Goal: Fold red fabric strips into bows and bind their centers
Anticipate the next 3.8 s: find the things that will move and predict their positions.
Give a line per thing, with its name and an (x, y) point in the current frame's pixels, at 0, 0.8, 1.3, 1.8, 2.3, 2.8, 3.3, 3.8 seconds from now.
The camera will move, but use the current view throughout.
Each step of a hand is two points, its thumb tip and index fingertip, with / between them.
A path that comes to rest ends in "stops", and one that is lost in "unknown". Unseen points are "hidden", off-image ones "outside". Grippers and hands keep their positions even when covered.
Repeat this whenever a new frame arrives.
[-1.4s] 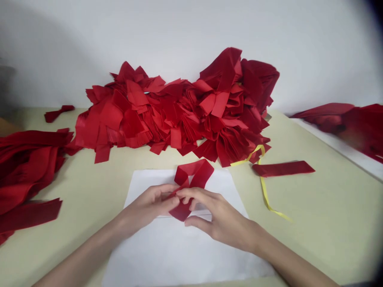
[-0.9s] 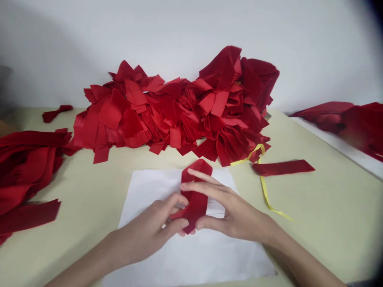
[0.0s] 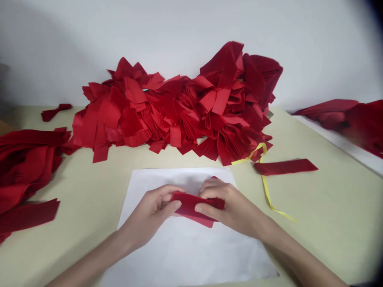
red fabric strip: (194, 206) (195, 175) (198, 173) (197, 172) (192, 172) (187, 172) (183, 177) (194, 183)
left hand: (183, 200)/(188, 194) (161, 173)/(159, 179) (163, 174)/(153, 185) (161, 171)/(152, 182) (157, 170)/(152, 175) (148, 172)/(146, 172) (157, 180)/(157, 181) (190, 210)/(187, 210)
right hand: (196, 206)/(207, 214) (232, 171)/(231, 172) (236, 169)/(233, 165) (235, 162)/(238, 166) (230, 162)/(237, 170) (226, 167)/(227, 167) (214, 177)/(214, 180) (188, 211)/(189, 208)

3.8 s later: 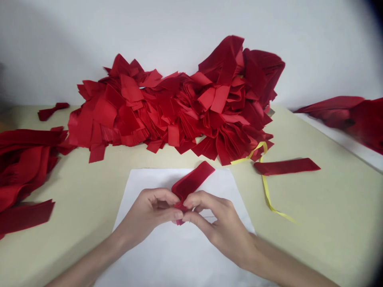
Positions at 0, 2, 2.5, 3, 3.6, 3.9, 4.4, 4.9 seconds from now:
red fabric strip: (190, 183) hidden (180, 195) (183, 196) (191, 195) (188, 197) stops

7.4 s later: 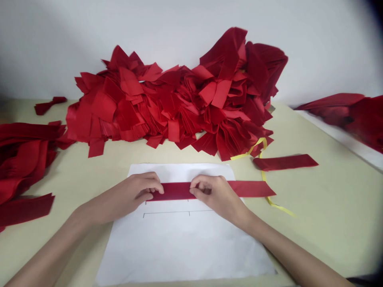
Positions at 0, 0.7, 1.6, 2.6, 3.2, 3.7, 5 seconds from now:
red fabric strip: (187, 191) (198, 190) (207, 187) (183, 191) (184, 190) (188, 189) (188, 189)
right hand: (195, 190)/(194, 195) (218, 173)/(215, 175) (260, 171)/(261, 166) (190, 182)/(184, 184) (193, 180)/(186, 174) (221, 185)/(218, 185) (218, 182)/(214, 179)

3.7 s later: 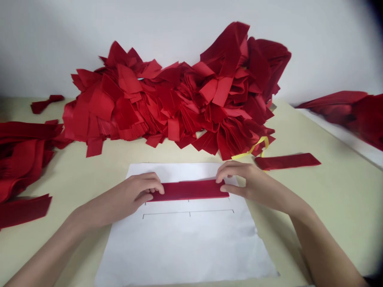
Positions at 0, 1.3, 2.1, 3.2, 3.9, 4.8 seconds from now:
right hand: (222, 186)/(219, 185) (219, 183)/(215, 179) (191, 197)/(187, 200) (223, 183)/(217, 189) (222, 188)/(218, 195) (221, 188)/(216, 194)

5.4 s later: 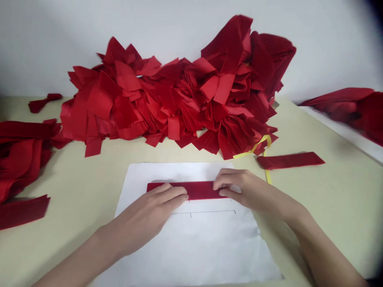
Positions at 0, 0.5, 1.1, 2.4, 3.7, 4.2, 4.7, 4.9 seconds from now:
red fabric strip: (189, 190) (188, 190) (188, 190) (275, 203) (324, 178) (321, 174) stops
left hand: (169, 206)/(192, 204) (170, 206)/(190, 207) (165, 207)/(193, 200) (258, 192)/(259, 202) (304, 182)/(304, 178) (303, 180)/(303, 177) (302, 172)/(303, 174) (303, 171)/(303, 174)
right hand: (223, 188)/(218, 194) (195, 181)/(192, 185) (202, 181)/(198, 189) (287, 194)/(271, 192) (333, 178)/(326, 169) unknown

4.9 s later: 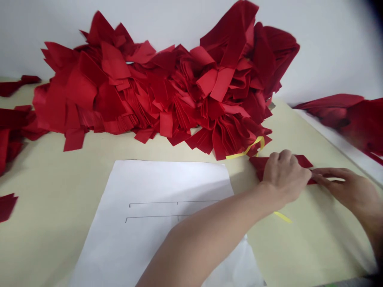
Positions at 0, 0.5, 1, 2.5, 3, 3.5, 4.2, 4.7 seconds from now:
red fabric strip: (310, 177) (314, 191) stops
red fabric strip: (7, 207) (7, 207) (7, 207) (63, 169) (128, 181) (194, 193) (188, 165) (193, 158)
white paper sheet with measuring lines: (170, 220) (170, 220) (170, 220) (169, 228) (154, 232) stops
left hand: (293, 174)/(293, 177) (298, 189)/(300, 193) (55, 143)/(62, 139) (64, 167)/(55, 152) unknown

